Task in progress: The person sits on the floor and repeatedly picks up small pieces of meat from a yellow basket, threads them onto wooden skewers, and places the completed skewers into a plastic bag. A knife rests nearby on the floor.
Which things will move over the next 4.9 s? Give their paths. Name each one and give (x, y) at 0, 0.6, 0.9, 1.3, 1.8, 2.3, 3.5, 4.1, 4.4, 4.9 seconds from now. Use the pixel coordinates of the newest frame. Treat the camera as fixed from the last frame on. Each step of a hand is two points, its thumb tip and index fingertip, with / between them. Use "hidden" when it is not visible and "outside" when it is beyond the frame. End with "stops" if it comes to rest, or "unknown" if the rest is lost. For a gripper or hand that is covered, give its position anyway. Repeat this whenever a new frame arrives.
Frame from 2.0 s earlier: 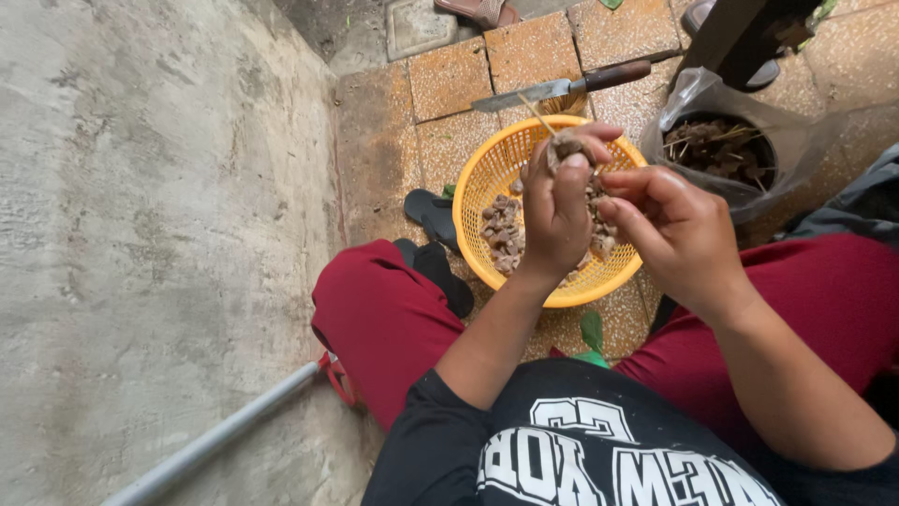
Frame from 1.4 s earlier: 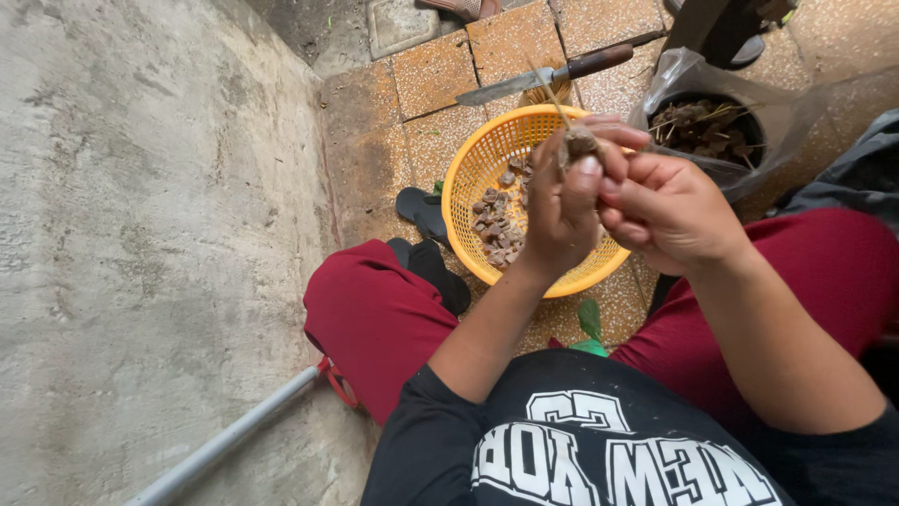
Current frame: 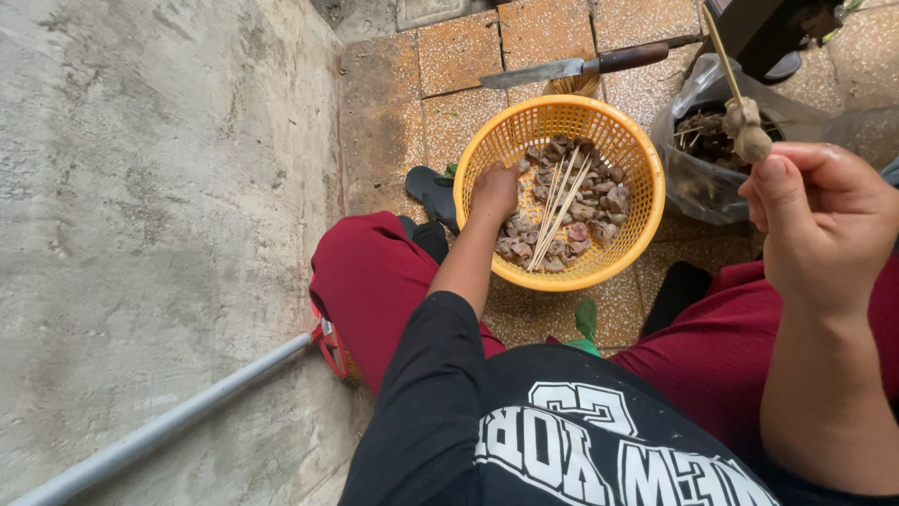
wooden skewer: (739, 101) (734, 125) (742, 128) (740, 124) (713, 140) (676, 143) (642, 133) (638, 134) (648, 123) (619, 129)
pale meat piece: (747, 129) (748, 147) (756, 154) (753, 152) (726, 164) (693, 163) (658, 149) (655, 150) (667, 142) (643, 143)
grayish meat piece: hidden hidden hidden hidden hidden (561, 156) (589, 107) (586, 108) (586, 105) (582, 84)
left hand: (513, 183)/(518, 173) (524, 172)/(512, 137) (531, 177)/(521, 162) (515, 182)/(517, 168) (574, 186)/(580, 185) (575, 158)/(572, 160) (581, 110)/(600, 82) (581, 110)/(597, 91) (584, 102)/(593, 89) (576, 85)/(575, 104)
right hand: (773, 160)/(760, 160) (774, 171)/(769, 167) (784, 178)/(776, 174) (779, 176)/(774, 171) (752, 187)/(746, 187) (720, 185)/(718, 183) (680, 177)/(685, 165) (678, 176)/(681, 164) (691, 168)/(694, 165) (673, 168)/(674, 153)

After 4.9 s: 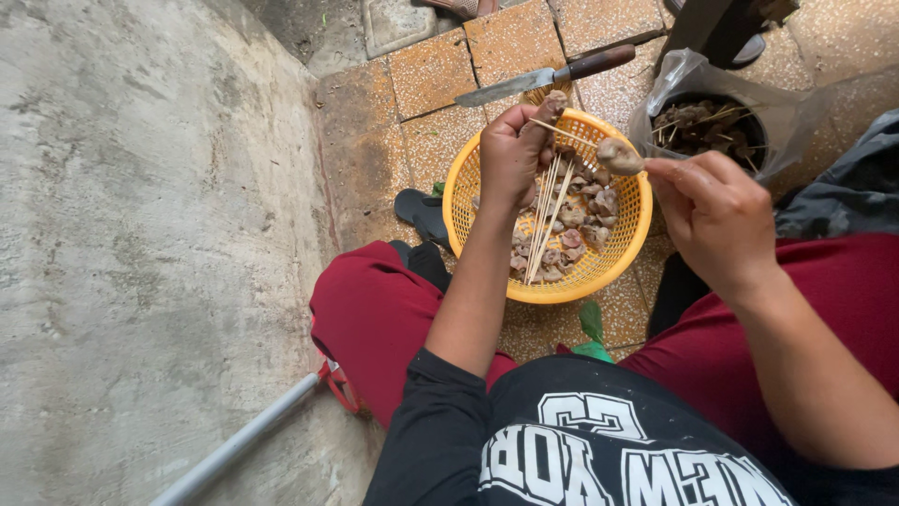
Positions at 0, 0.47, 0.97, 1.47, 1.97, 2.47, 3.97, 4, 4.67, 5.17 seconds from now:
wooden skewer: (594, 146) (614, 89) (581, 122) (580, 128) (591, 120) (586, 131) (577, 125) (577, 123) (703, 85) (694, 94)
pale meat piece: (620, 157) (636, 101) (609, 135) (606, 141) (616, 134) (607, 144) (605, 140) (605, 138) (739, 110) (727, 115)
grayish meat piece: (553, 103) (491, 121) (489, 121) (511, 100) (533, 100) (537, 102) (567, 112) (566, 110) (700, 85) (683, 88)
left hand: (547, 105)/(550, 123) (522, 89)/(517, 114) (514, 105)/(504, 102) (514, 105)/(509, 83) (541, 104)/(532, 85) (518, 97)/(522, 81) (566, 128)/(539, 57) (567, 126)/(539, 54) (579, 206)/(588, 197) (586, 181)/(601, 165)
right hand: (653, 178)/(651, 164) (667, 116)/(668, 116) (639, 157)/(642, 148) (633, 166)/(636, 147) (641, 156)/(649, 150) (641, 165)/(637, 149) (636, 168)/(638, 155) (638, 167)/(639, 155) (749, 140)/(768, 128) (741, 144)/(758, 137)

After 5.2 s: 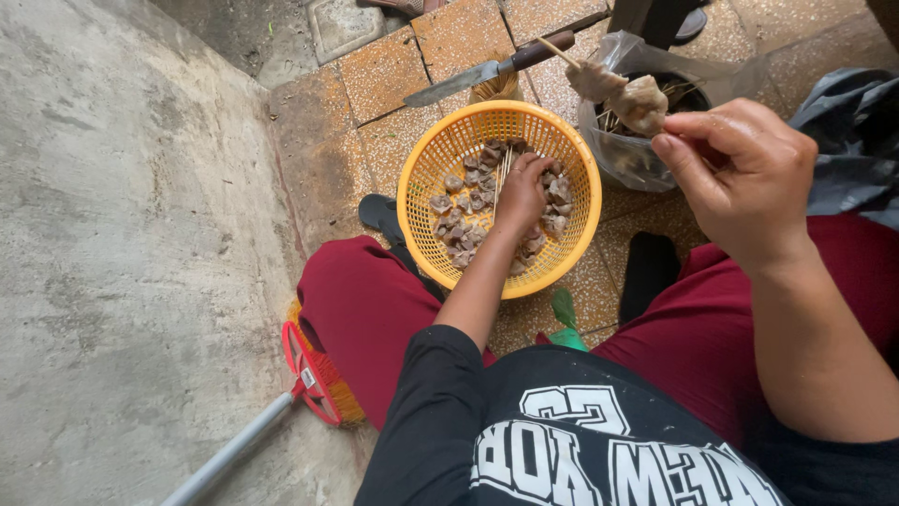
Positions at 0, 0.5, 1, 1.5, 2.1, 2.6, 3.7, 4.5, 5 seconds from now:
wooden skewer: (607, 87) (608, 87) (582, 93) (585, 108) (555, 129) (542, 131) (541, 138) (533, 149) (518, 144)
pale meat piece: (641, 105) (640, 106) (617, 111) (611, 123) (582, 139) (568, 143) (563, 153) (557, 167) (547, 157)
grayish meat piece: (596, 82) (598, 81) (575, 89) (570, 103) (545, 125) (530, 125) (526, 127) (521, 139) (503, 139)
gray-brown meat piece: hidden hidden hidden (533, 138) (487, 90) (457, 85) (473, 85) (472, 94) (451, 96)
left hand: (539, 176)/(551, 158) (564, 180)/(548, 169) (544, 170)/(552, 158) (538, 157)/(537, 133) (481, 90)/(459, 64) (459, 90)/(448, 69) (475, 93)/(463, 76) (472, 104)/(462, 83) (451, 108)/(437, 88)
right hand: (658, 133)/(673, 125) (662, 137)/(673, 124) (639, 140)/(649, 129) (639, 153)/(646, 135) (614, 167)/(609, 151) (600, 172)/(596, 154) (594, 178)/(591, 160) (588, 187)/(571, 189) (571, 184)/(575, 169)

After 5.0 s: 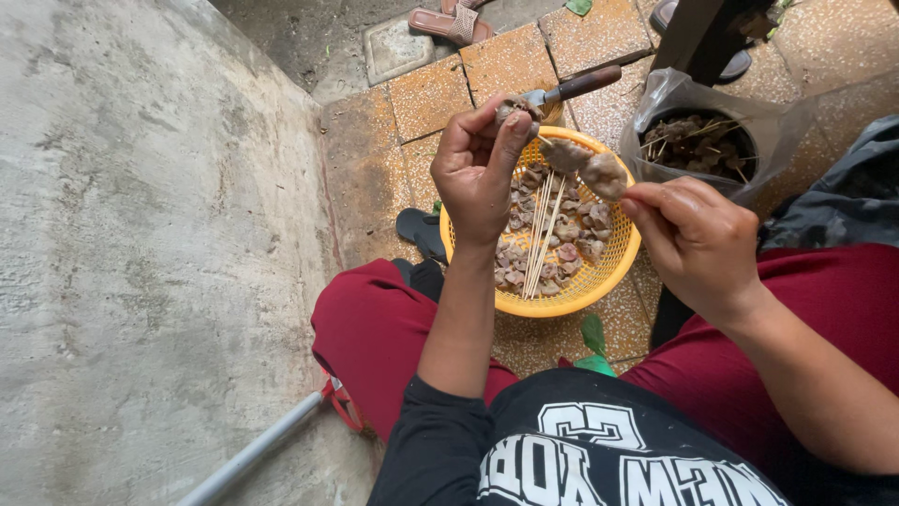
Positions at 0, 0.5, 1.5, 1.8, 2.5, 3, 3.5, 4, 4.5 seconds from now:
wooden skewer: (577, 160) (566, 168) (564, 152) (567, 150) (574, 162) (606, 115) (700, 106) (689, 114) hidden
pale meat piece: (604, 174) (591, 193) (592, 168) (599, 172) (603, 182) (640, 135) hidden hidden hidden
grayish meat piece: (563, 155) (559, 162) (555, 146) (560, 147) (568, 157) (604, 114) hidden hidden hidden
gray-brown meat piece: (518, 112) (519, 116) (516, 109) (516, 117) (537, 117) (560, 97) hidden hidden hidden
left hand: (518, 124)/(505, 105) (515, 129)/(503, 107) (517, 126)/(498, 94) (514, 127)/(502, 101) (535, 138)/(519, 109) (552, 118)/(516, 79) (559, 142)/(531, 104) (525, 149)/(497, 117) (499, 189)/(502, 185)
right hand: (625, 201)/(632, 187) (619, 212)/(605, 217) (619, 201)/(630, 185) (625, 190)/(632, 181) (637, 204)/(622, 216) (682, 159)/(678, 151) (755, 97)/(750, 92) (724, 88)/(719, 81) (675, 62)/(672, 63)

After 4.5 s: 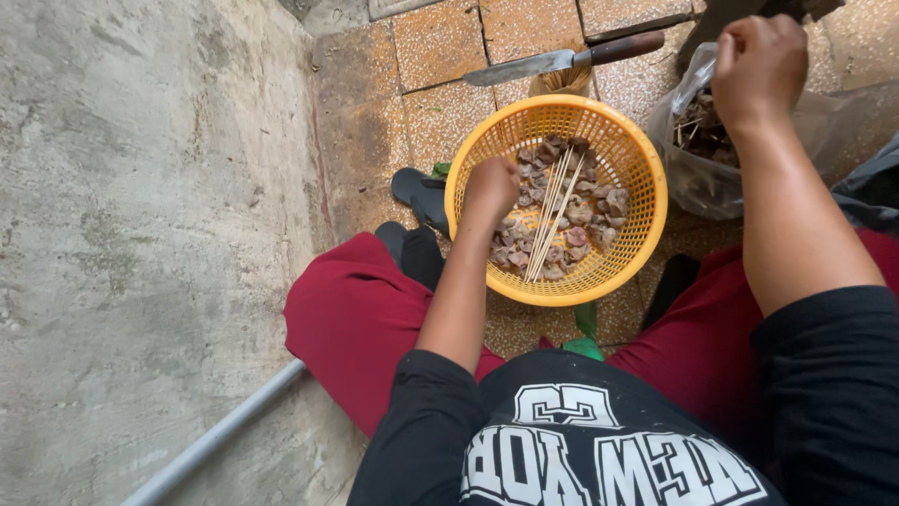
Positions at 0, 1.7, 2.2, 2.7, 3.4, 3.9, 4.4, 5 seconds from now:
wooden-handled knife: (569, 59) hidden (885, 240) (834, 207) (824, 199) (826, 189) (812, 194) (809, 197)
bunch of bare wooden skewers: (555, 212) (530, 192) (571, 252) stops
small round meat scrap: hidden hidden hidden hidden (496, 192) (507, 168) (500, 162) (494, 164)
left hand: (516, 175)/(519, 171) (548, 189)/(535, 168) (580, 190)/(588, 180) (515, 226)/(513, 224) (511, 203)/(502, 190) (506, 167)/(510, 151) (500, 167)/(498, 147) (495, 173)/(499, 144)
right hand: (736, 50)/(732, 51) (702, 26)/(709, 54) (861, 194)/(837, 203) (819, 214)/(808, 215) (819, 199)/(794, 214) (824, 192)/(801, 205) (821, 191)/(794, 210) (817, 197)/(791, 225)

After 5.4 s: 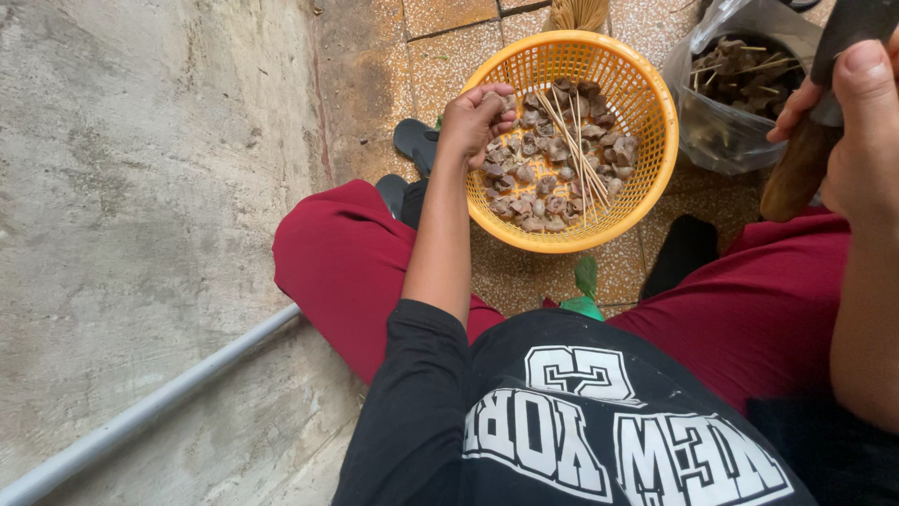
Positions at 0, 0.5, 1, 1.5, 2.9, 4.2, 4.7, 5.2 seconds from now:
wooden-handled knife: (848, 35) (848, 38) (853, 39) (880, 30) (854, 47) (675, 82) (666, 90) (664, 96)
small round meat scrap: (500, 101) (517, 85) hidden hidden hidden hidden hidden hidden
left hand: (502, 99)/(509, 91) (518, 88)/(516, 105) (522, 90)/(520, 80) outside (592, 154)/(588, 150) (629, 130)/(646, 113) (635, 117)/(634, 93) (639, 132)/(639, 109)
right hand: (850, 73)/(811, 120) (852, 75)/(821, 104) (857, 67)/(828, 91) (878, 71)/(847, 97) (851, 67)/(827, 102) (661, 131)/(673, 128) (663, 112)/(676, 152) (645, 142)/(645, 135)

